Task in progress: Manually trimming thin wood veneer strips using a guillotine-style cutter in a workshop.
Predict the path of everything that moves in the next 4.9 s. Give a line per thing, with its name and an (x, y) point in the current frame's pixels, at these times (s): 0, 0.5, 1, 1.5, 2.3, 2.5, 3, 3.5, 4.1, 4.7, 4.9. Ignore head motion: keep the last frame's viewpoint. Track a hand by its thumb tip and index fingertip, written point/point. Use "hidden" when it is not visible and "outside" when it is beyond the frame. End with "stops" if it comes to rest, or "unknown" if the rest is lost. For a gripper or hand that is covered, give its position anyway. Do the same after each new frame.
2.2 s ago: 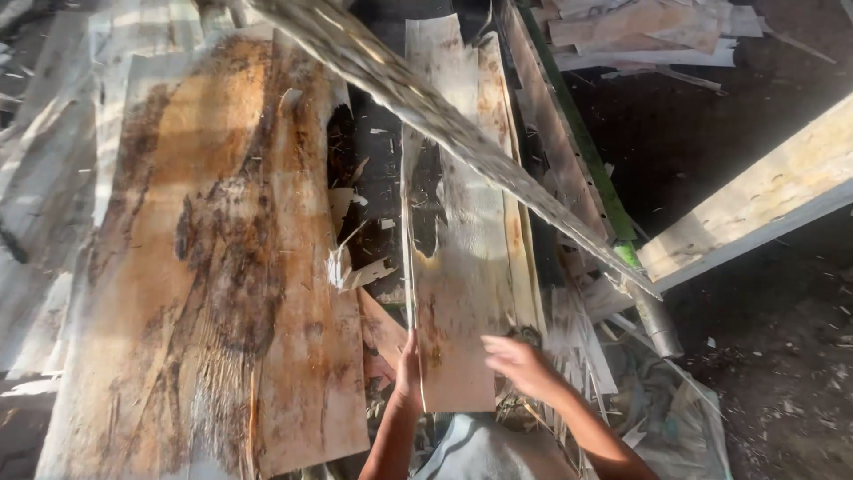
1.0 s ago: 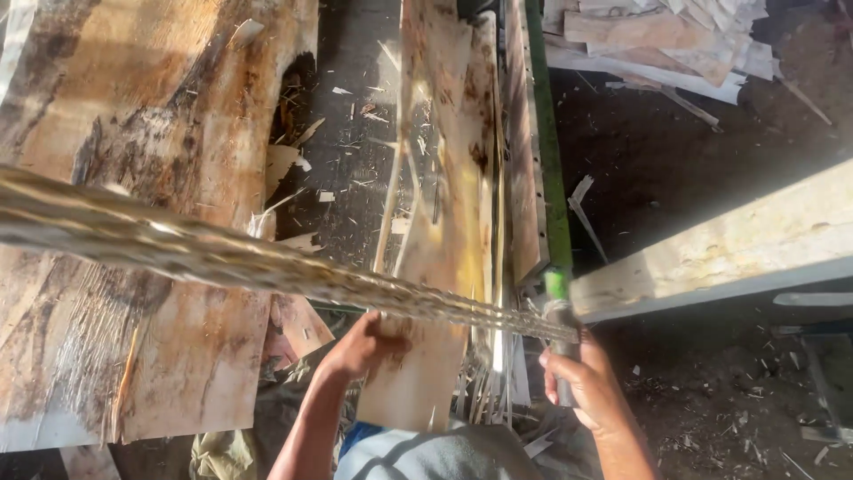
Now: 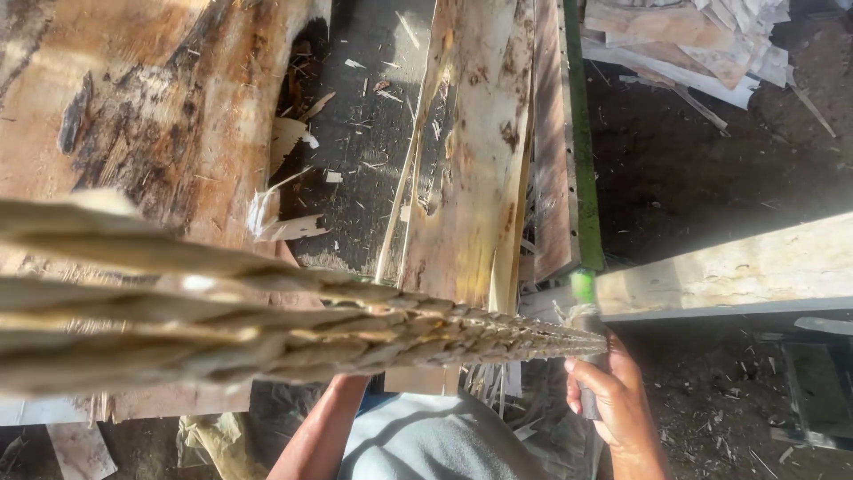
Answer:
narrow pale veneer strips with a hole: (467, 167) (467, 164) (471, 168) (471, 189) (468, 184) (481, 183) (464, 157) (447, 169) (462, 156) (471, 165) (463, 156)
green cutter blade arm with handle: (568, 147) (566, 165) (560, 171) (563, 169) (548, 184) (548, 191) (571, 171) (568, 158) stops
left hand: (411, 307)/(409, 290) (425, 296)/(422, 266) (431, 288)/(429, 262) (431, 321)/(427, 292) (433, 302)/(430, 274) (432, 303)/(427, 275) (410, 305)/(409, 285) (380, 321)/(384, 317) (403, 318)/(400, 305) (441, 303)/(468, 308) (399, 305)/(429, 307)
right hand: (571, 362)/(575, 327) (571, 368)/(577, 330) (559, 367)/(570, 332) (571, 378)/(581, 339) (537, 367)/(555, 355) (514, 364)/(520, 359) (556, 368)/(560, 350) (484, 349)/(474, 342) (475, 307)/(474, 298) (443, 312)/(459, 273) (415, 321)/(418, 300)

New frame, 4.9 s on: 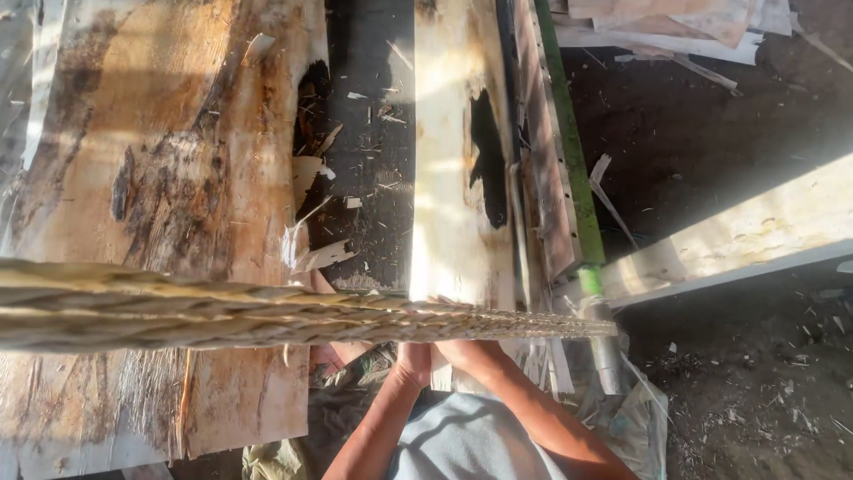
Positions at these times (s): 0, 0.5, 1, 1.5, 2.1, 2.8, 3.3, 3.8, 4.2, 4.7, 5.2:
narrow pale veneer strips with a hole: (461, 160) (458, 171) (460, 184) (462, 188) (472, 176) (472, 150) (486, 159) (456, 167) (451, 186) (443, 194) (439, 174)
green cutter blade arm with handle: (560, 147) (560, 147) (558, 149) (545, 156) (545, 159) (557, 162) (554, 188) (561, 172) (539, 158) stops
left hand: (420, 310)/(450, 308) (445, 330)/(446, 331) (457, 349)/(457, 337) (464, 347)/(464, 336) (460, 337)/(453, 328) (475, 275)/(473, 265) (478, 265)/(473, 257) (452, 289)/(449, 280) (432, 314)/(441, 320) (428, 320)/(433, 321) (437, 327)/(437, 324)
right hand: (436, 322)/(436, 301) (540, 342)/(542, 335) (578, 356)/(582, 327) (577, 362)/(584, 326) (560, 358)/(571, 347) (581, 347)/(594, 331) (544, 362)/(555, 337) (564, 350)/(571, 343) (575, 354)/(566, 338) (506, 342)/(494, 344) (519, 408)/(516, 402)

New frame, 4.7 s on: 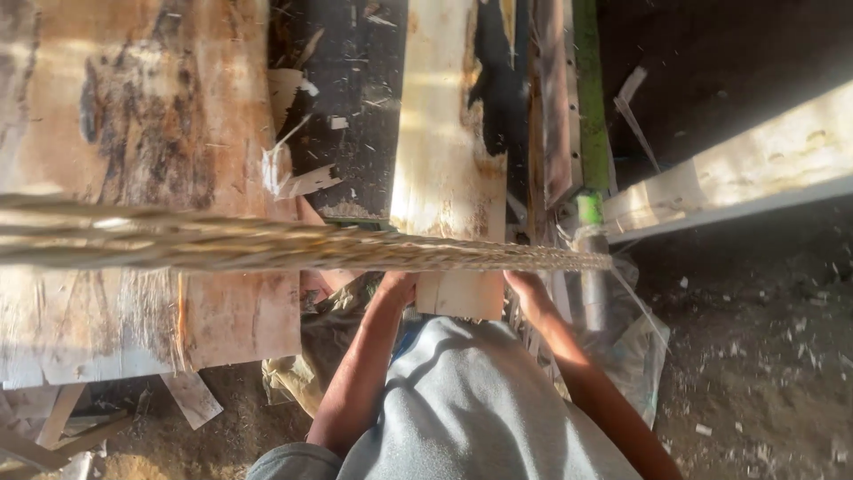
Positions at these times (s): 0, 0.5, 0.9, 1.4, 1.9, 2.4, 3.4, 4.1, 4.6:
narrow pale veneer strips with a hole: (446, 113) (440, 87) (453, 106) (461, 109) (445, 101) (400, 110) (404, 67) (266, 131) (222, 234)
left hand: (429, 249)/(435, 250) (437, 255)/(437, 253) (447, 275)/(451, 280) (398, 200)/(424, 210) (430, 175)/(434, 169) (388, 172)/(402, 181) (417, 133)/(415, 122) (319, 197)/(307, 183) (298, 274)/(275, 260)
right hand: (508, 272)/(496, 274) (518, 336)/(516, 331) (509, 306)/(496, 292) (518, 318)/(504, 293) (500, 323)/(504, 296) (492, 284)/(502, 264) (465, 312)/(475, 273) (491, 305)/(486, 260) (478, 298)/(470, 296)

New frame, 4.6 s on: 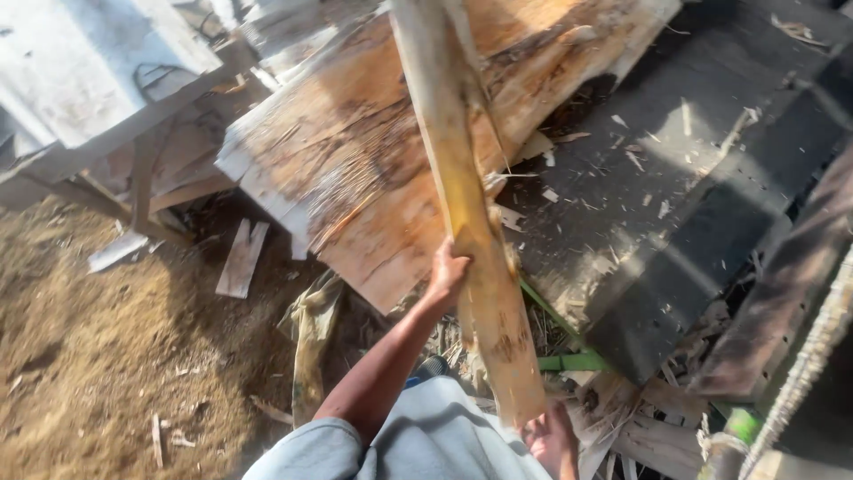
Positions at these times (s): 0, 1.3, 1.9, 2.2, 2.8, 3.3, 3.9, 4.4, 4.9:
narrow pale veneer strips with a hole: (460, 187) outside stops
wide orange veneer sheets with dark knot: (413, 120) (413, 120) (413, 120) (413, 120) (444, 100) (439, 87) (459, 88) (450, 98) (457, 102)
left hand: (474, 258)/(469, 234) (264, 189)/(268, 186) (306, 166)/(291, 139) (339, 205)/(334, 173) (336, 242)/(354, 198) (339, 246)/(355, 197) (289, 154)/(281, 154) (264, 157)/(271, 157) (297, 198)/(311, 198)
right hand: (545, 406)/(538, 397) (325, 187)/(340, 171) (399, 259)/(414, 248) (433, 268)/(464, 267) (449, 274)/(476, 275) (467, 250)/(482, 254) (471, 259)/(478, 262) (459, 268)/(468, 276) (452, 270)/(478, 279)

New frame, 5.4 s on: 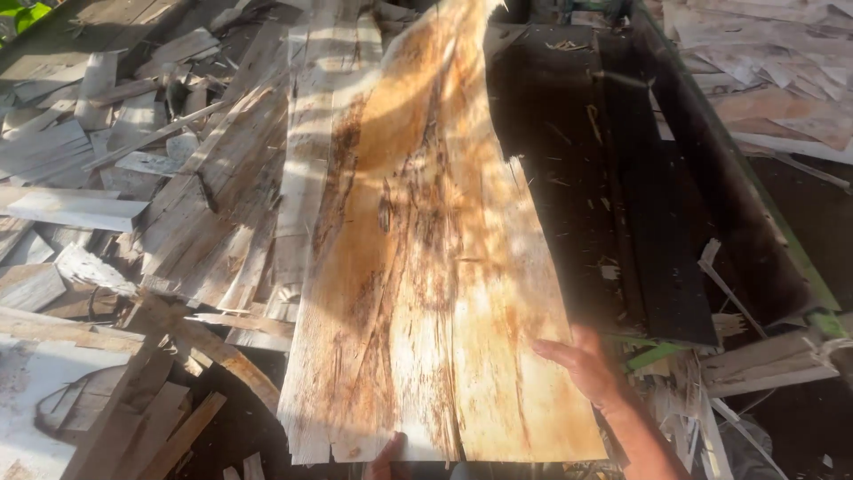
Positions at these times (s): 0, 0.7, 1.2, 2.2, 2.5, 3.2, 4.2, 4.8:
green cutter blade arm with handle: (726, 180) (726, 180) (726, 180) (726, 180) (722, 196) (766, 193) (764, 197) (745, 198)
wide orange veneer sheets with dark knot: (426, 233) (604, 245) (606, 235) (616, 249) (613, 246) (642, 235) (639, 227) (634, 245)
left hand: (387, 427)/(391, 422) (558, 429)/(553, 424) (575, 467)/(585, 457) (623, 411)/(598, 398) (590, 428)/(582, 421) (602, 412)/(587, 399) (618, 416)/(596, 395) (601, 408)/(585, 399)
right hand: (539, 346)/(561, 324) (705, 394)/(709, 389) (726, 395)/(721, 398) (744, 390)/(726, 379) outside/(818, 366) outside outside/(847, 341) (849, 358)/(836, 339)

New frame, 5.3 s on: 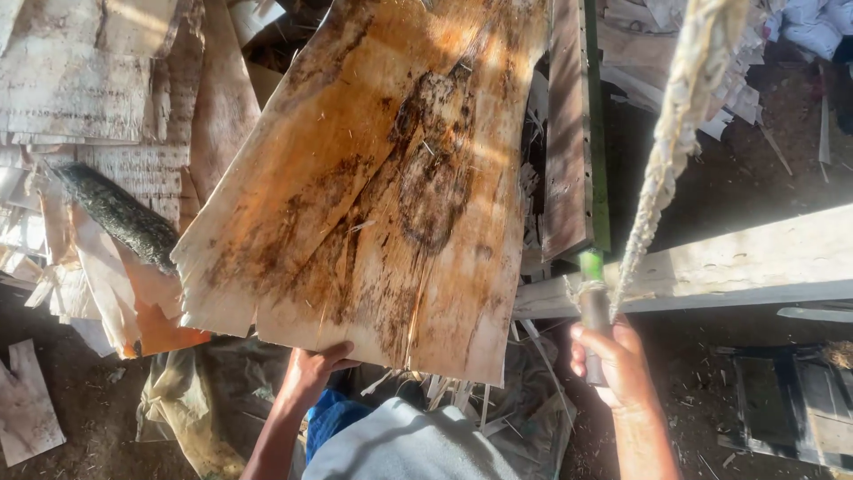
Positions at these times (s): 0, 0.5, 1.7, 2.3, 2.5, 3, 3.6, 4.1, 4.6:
green cutter blade arm with handle: (576, 133) (563, 154) (591, 145) (575, 154) (559, 165) (567, 170) (578, 146) stops
wide orange veneer sheets with dark knot: (413, 167) (421, 169) (463, 99) (448, 110) (449, 120) (447, 123) (416, 179) (409, 181) (410, 184)
left hand: (347, 343)/(345, 327) (356, 330)/(356, 320) (408, 246)/(404, 242) (396, 237)/(394, 233) (395, 239)/(392, 234) (380, 247)/(391, 245) (342, 352)/(350, 353) (298, 382)/(289, 324) (371, 375)/(376, 350)
right hand: (576, 330)/(584, 315) (535, 352)/(550, 335) (577, 337)/(588, 317) (561, 334)/(573, 317) (528, 341)/(544, 335) (541, 346)/(550, 339) (478, 351)/(485, 341) (466, 336)/(486, 321) (403, 313)/(398, 322)

